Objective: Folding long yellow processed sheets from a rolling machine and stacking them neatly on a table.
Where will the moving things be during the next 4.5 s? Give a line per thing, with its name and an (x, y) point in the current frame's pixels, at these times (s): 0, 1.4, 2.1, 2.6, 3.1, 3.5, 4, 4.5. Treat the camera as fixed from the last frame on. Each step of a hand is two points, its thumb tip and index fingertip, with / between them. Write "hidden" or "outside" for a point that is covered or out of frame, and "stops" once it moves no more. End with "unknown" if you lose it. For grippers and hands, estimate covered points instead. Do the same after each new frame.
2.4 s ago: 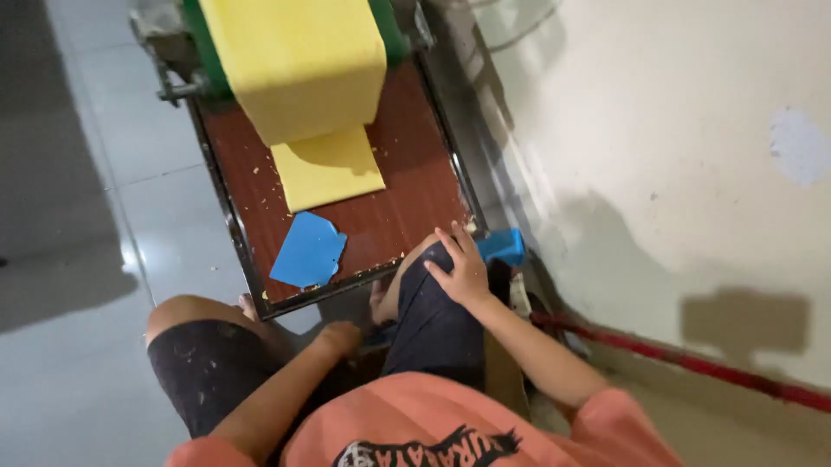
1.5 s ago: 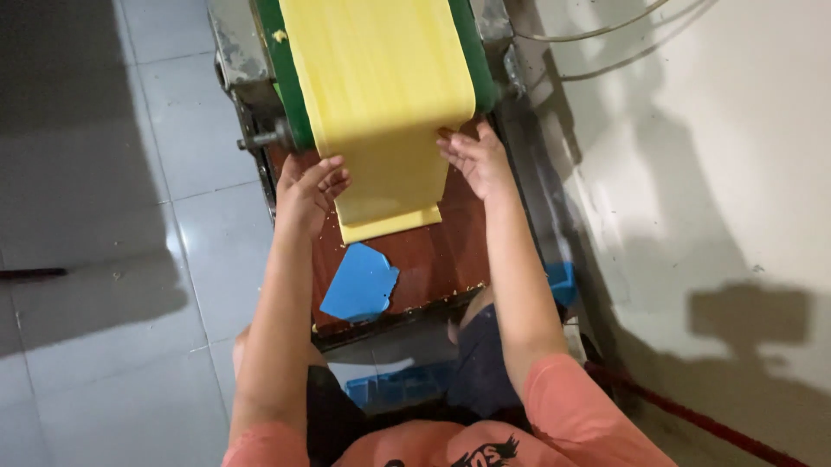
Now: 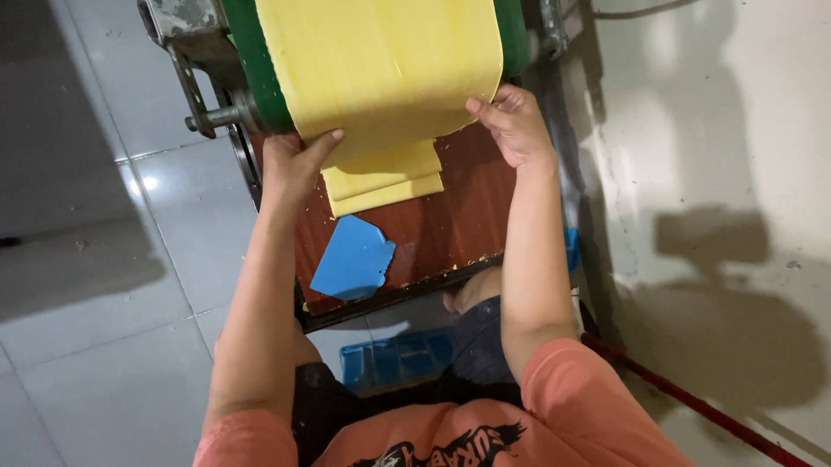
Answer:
left hand: (340, 133)/(338, 127) (328, 136)/(308, 138) (326, 134)/(323, 122) (339, 138)/(338, 128) (336, 143)/(340, 134) (350, 155)/(334, 169) (329, 164)/(320, 170) (327, 142)/(328, 139)
right hand: (470, 105)/(478, 101) (423, 120)/(442, 101) (459, 107)/(463, 88) (464, 112)/(465, 94) (450, 122)/(449, 106) (430, 144)/(435, 124) (419, 153)/(425, 140) (439, 114)/(449, 95)

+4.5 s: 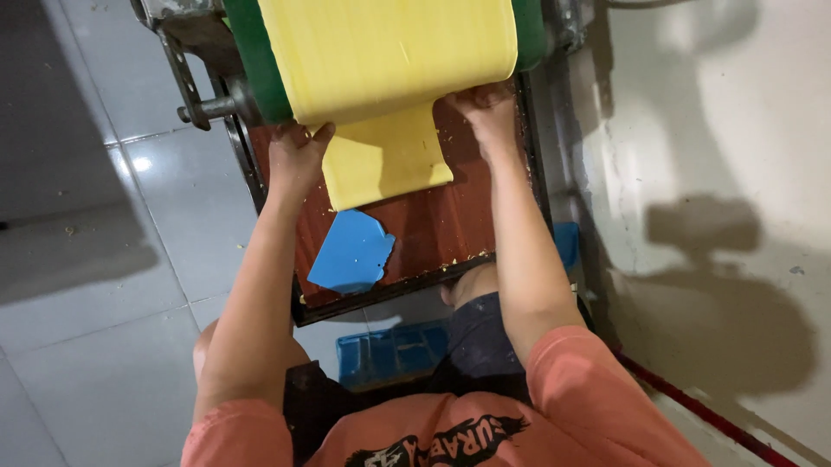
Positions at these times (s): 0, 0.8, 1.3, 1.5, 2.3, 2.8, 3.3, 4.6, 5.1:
left hand: (329, 126)/(330, 123) (343, 126)/(338, 109) (357, 144)/(335, 162) (351, 151)/(339, 160) (339, 191)/(312, 180) (340, 185)/(301, 162) (354, 135)/(333, 117) (355, 199)/(332, 193) (355, 202)/(325, 208)
right hand: (446, 99)/(457, 80) (469, 95)/(473, 76) (438, 125)/(444, 109) (429, 130)/(437, 113) (436, 169)/(453, 161) (432, 175)/(455, 165) (456, 110)/(468, 84) (423, 172)/(437, 168) (421, 182)/(442, 174)

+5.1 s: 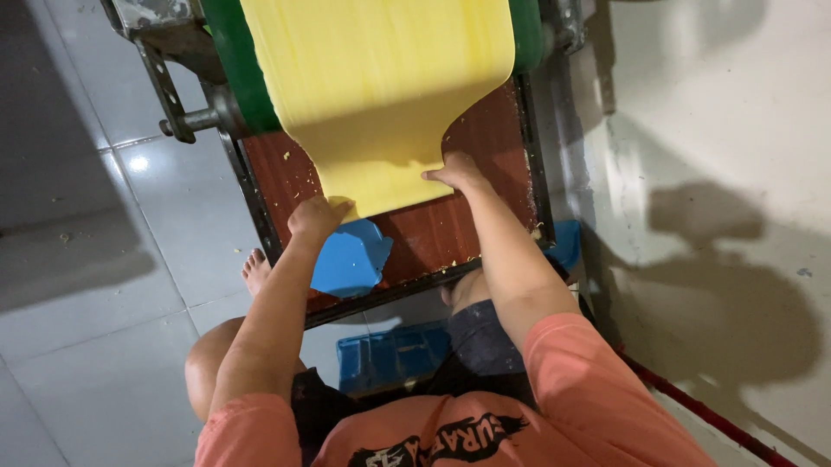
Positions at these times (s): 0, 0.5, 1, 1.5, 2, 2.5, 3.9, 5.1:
left hand: (353, 204)/(323, 210) (337, 206)/(313, 190) (342, 144)/(336, 135) (344, 146)/(342, 136) (354, 151)/(344, 152) (346, 182)/(334, 180) (361, 164)/(346, 145) (350, 209)/(333, 219)
right hand: (420, 183)/(442, 173) (437, 163)/(457, 151) (462, 106)/(466, 77) (446, 129)/(453, 97) (443, 141)/(445, 118) (421, 158)/(430, 145) (445, 120)/(455, 89) (427, 182)/(438, 173)

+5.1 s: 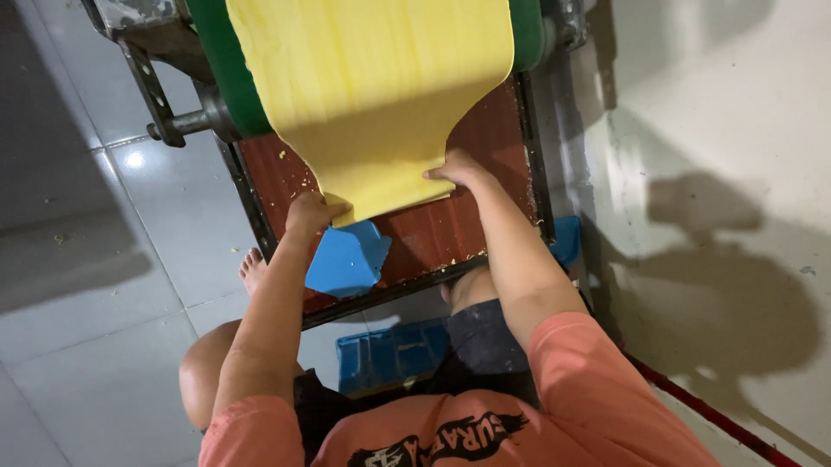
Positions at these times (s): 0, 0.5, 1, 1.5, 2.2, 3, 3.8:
left hand: (345, 207)/(328, 217) (341, 206)/(319, 208) (345, 141)/(332, 121) (336, 142)/(332, 127) (361, 178)/(342, 162) (346, 207)/(322, 210) (334, 138)/(289, 99)
right hand: (424, 179)/(435, 170) (429, 168)/(439, 158) (453, 107)/(466, 59) (454, 109)/(457, 88) (430, 156)/(433, 133) (427, 180)/(446, 165) (440, 111)/(456, 72)

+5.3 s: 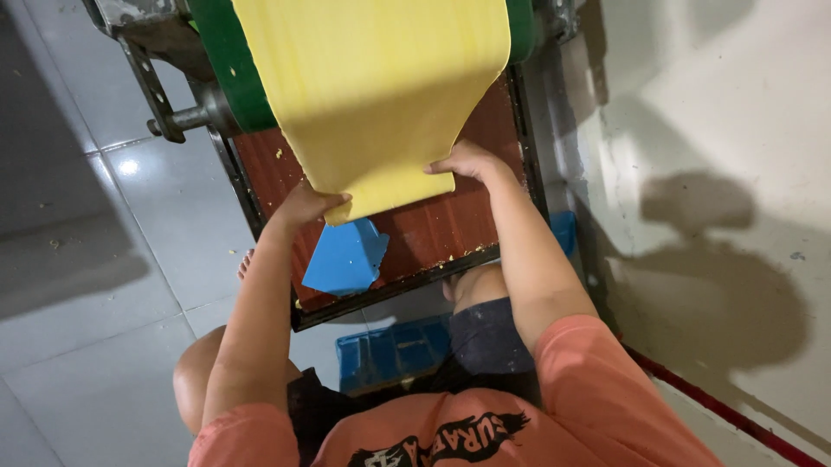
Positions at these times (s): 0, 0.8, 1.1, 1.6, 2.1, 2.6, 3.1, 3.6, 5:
left hand: (347, 197)/(336, 191) (353, 211)/(314, 214) (332, 180)/(279, 154) (328, 132)/(319, 124) (336, 143)/(331, 130) (345, 157)/(342, 149) (349, 182)/(336, 185) (359, 203)/(325, 213) (330, 136)/(323, 113)
right hand: (418, 172)/(429, 159) (423, 173)/(437, 164) (432, 138)/(450, 104) (451, 90)/(458, 63) (446, 112)/(447, 84) (429, 144)/(434, 112) (415, 163)/(427, 152) (419, 185)/(447, 172) (450, 105)/(454, 80)

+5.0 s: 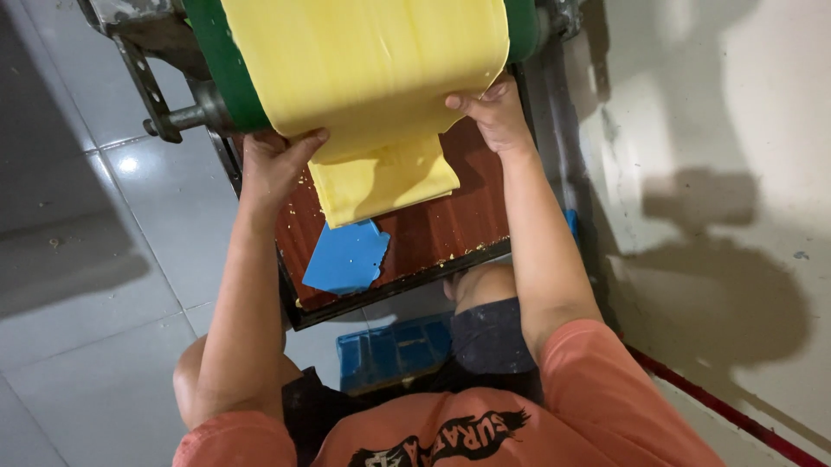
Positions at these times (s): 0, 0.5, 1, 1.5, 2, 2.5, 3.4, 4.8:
left hand: (326, 133)/(318, 110) (345, 154)/(334, 151) (351, 188)/(331, 191) (349, 201)/(328, 209) (329, 144)/(287, 126) (326, 132)/(314, 113) (345, 191)/(331, 186) (330, 145)/(329, 131)
right hand: (447, 101)/(451, 75) (420, 137)/(426, 109) (420, 166)/(433, 155) (424, 174)/(440, 170) (435, 107)/(454, 62) (444, 98)/(451, 79) (415, 162)/(440, 152) (460, 102)/(454, 75)

